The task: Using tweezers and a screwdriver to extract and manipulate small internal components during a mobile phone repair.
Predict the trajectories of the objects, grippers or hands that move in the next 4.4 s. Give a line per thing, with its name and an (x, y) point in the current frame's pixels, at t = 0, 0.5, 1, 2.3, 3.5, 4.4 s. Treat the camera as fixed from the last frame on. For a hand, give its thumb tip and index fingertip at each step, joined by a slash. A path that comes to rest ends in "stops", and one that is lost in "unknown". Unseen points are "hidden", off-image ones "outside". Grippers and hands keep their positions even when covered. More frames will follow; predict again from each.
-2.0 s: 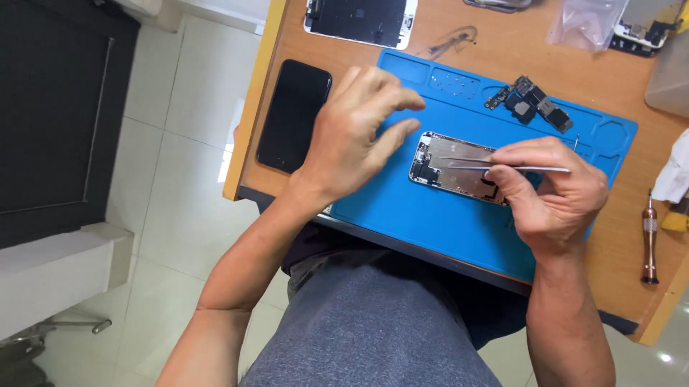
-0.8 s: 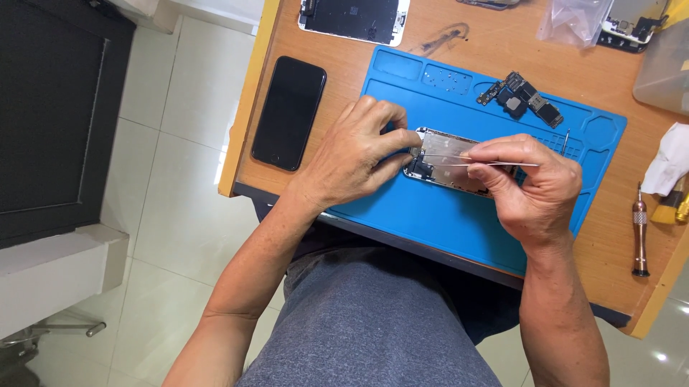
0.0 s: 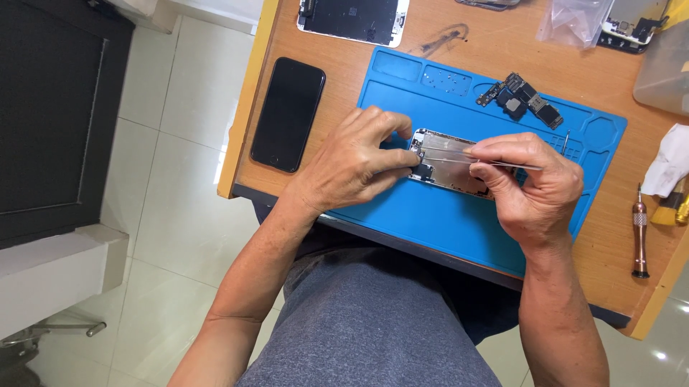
metal tweezers: (482, 161) (483, 161) (493, 157) (605, 152) (605, 152) hidden
black precision screwdriver: (565, 144) (565, 144) (565, 144) (565, 144) (656, 175) (537, 106)
left hand: (410, 165)/(415, 159) (410, 163)/(414, 159) (404, 146)/(401, 146) (398, 135)/(391, 137) (402, 58)/(413, 50) (407, 62)/(411, 70)
right hand: (470, 158)/(478, 153) (471, 158)/(478, 153) (484, 153)/(494, 149) (581, 199)/(592, 177) outside/(677, 177) (536, 92)/(544, 87)

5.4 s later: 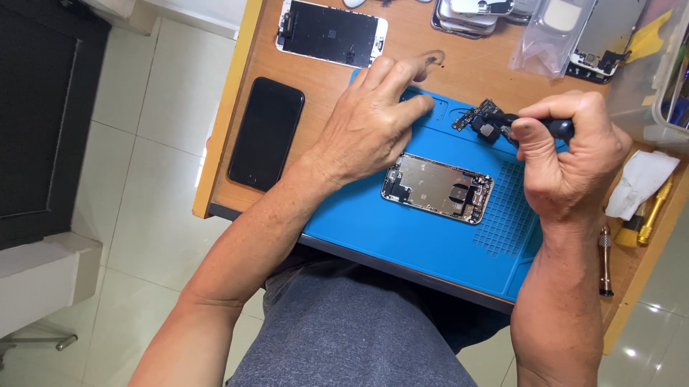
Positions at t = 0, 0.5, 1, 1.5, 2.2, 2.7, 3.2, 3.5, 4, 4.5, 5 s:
black precision screwdriver: (519, 125) (517, 121) (515, 122) (508, 124) (502, 124) (498, 124) (490, 126) (487, 125) (488, 125) (490, 119) (497, 116)
left hand: (402, 107)/(417, 109) (417, 106)/(433, 98) (378, 86)/(396, 84) (383, 85)/(398, 89) (392, 94)/(408, 100) (392, 101)/(415, 111) (390, 98)/(412, 107) (396, 106)/(419, 112) (387, 103)/(411, 108) (394, 104)/(419, 106) (414, 94)/(416, 96)
right hand: (520, 114)/(531, 113) (518, 115)/(530, 114) (518, 115)/(529, 114) (507, 120)/(519, 116) (499, 121)/(511, 117) (497, 121)/(509, 116) (487, 126)/(500, 119) (484, 126)/(498, 120) (485, 125)/(499, 119) (487, 120)/(501, 113) (494, 113)/(506, 111)

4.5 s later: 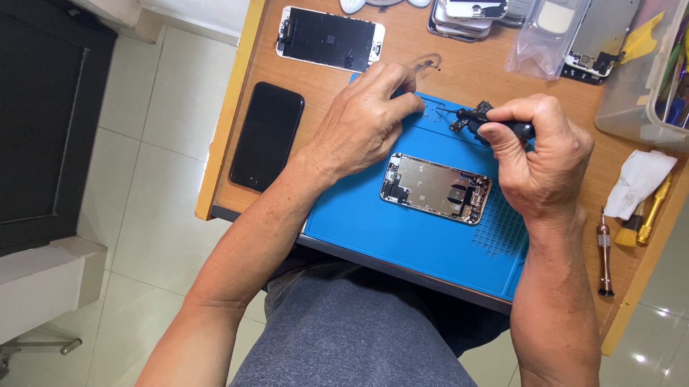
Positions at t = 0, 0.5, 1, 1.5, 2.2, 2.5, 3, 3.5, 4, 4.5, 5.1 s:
black precision screwdriver: (487, 120) (493, 118) (511, 115) (512, 113) (523, 117) (531, 131) (514, 135) (508, 137) (500, 146) (453, 167) (447, 165)
left hand: (392, 107)/(416, 108) (411, 97)/(413, 99) (416, 100)/(427, 108) (422, 103)/(430, 107) (432, 115)/(428, 110) (434, 121)/(431, 118) (434, 128)/(432, 125) (433, 133)/(431, 130) (415, 121)/(414, 114) (407, 127)/(401, 123) (407, 127)/(403, 123)
right hand: (483, 122)/(497, 114) (490, 115)/(502, 113) (539, 112)/(536, 108) (541, 111)/(538, 108) (551, 119)/(550, 114) (555, 135)/(560, 125) (532, 141)/(536, 132) (522, 136)/(528, 133) (512, 144)/(518, 140) (461, 163)/(469, 163) (449, 160)/(457, 163)

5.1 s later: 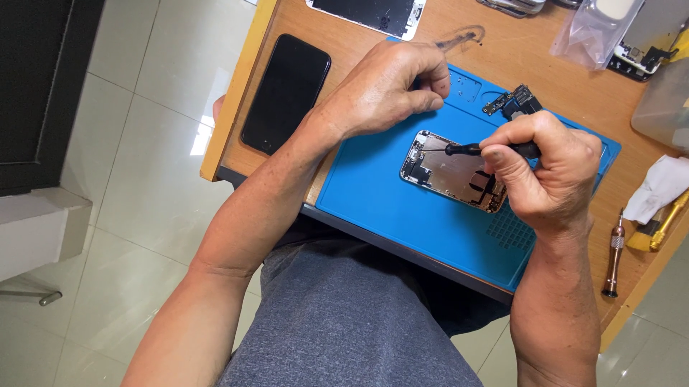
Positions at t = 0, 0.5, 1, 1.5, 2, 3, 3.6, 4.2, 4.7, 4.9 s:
black precision screwdriver: (481, 149) (479, 149) (480, 149) (480, 150) (547, 126) (557, 124) (553, 124) stops
left hand: (439, 105)/(437, 100) (437, 104)/(437, 100) (439, 104)/(437, 100) (439, 104)/(438, 100) (458, 96)/(451, 109) (466, 98)/(465, 110) (466, 98)/(463, 111) (466, 99)/(460, 112) (463, 97)/(465, 110) (464, 98)/(461, 114)
right hand: (486, 144)/(491, 149) (484, 143)/(489, 149) (483, 145)/(490, 148) (482, 146)/(490, 149) (564, 115)/(570, 124) (584, 111)/(584, 119) (577, 116)/(580, 123) (572, 116)/(579, 122) stops

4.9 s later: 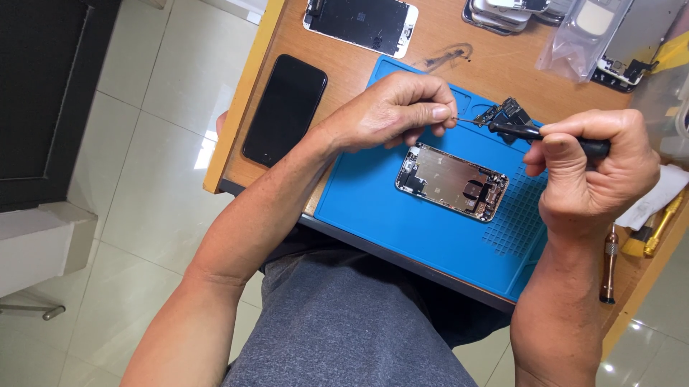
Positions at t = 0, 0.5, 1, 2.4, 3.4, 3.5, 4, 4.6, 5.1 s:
black precision screwdriver: (534, 133) (520, 146) (468, 167) (460, 166) (446, 160) (449, 160) (448, 160) (439, 160) (434, 161)
left hand: (452, 111)/(450, 126) (445, 98)/(441, 108) (440, 95)/(433, 102) stops
right hand: (551, 124)/(558, 131) (538, 141)/(546, 140) (472, 168)/(482, 165) (459, 164)/(470, 165) (439, 154)/(470, 168) (439, 149)/(482, 172) (447, 155)/(463, 157) (440, 162)/(448, 150) (425, 155)/(453, 159)

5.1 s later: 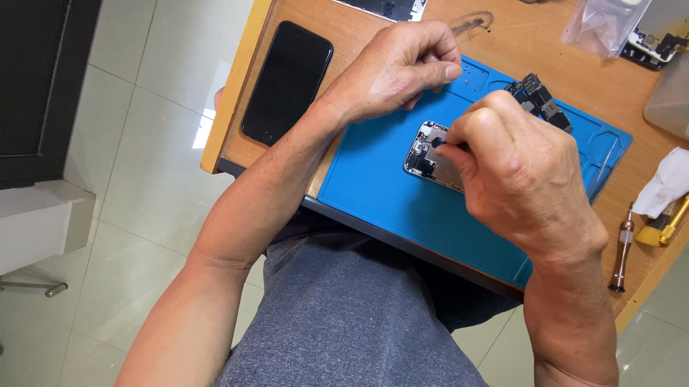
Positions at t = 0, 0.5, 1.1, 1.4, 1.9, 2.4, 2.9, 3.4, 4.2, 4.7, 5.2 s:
black precision screwdriver: (450, 143) (455, 141) (453, 136) (455, 141) (461, 143) (464, 149) (463, 147) (461, 146) (532, 115) (545, 93) (530, 93)
left hand: (458, 70)/(452, 76) (459, 69)/(451, 77) (459, 70)/(451, 78) (457, 71)/(451, 77) (457, 70)/(451, 76) (458, 69)/(451, 75) (457, 68)/(450, 76) (458, 69)/(449, 76) (458, 68)/(451, 75) (457, 61)/(450, 71) (447, 80)/(462, 79)
right hand: (440, 136)/(471, 141) (466, 139)/(450, 124) (450, 127)/(449, 114) (450, 129)/(469, 139) (460, 146)/(470, 140) (441, 141)/(499, 164) (449, 140)/(491, 151) (453, 146)/(479, 136) (519, 105)/(549, 110) (543, 87)/(559, 87) (529, 90)/(542, 85)

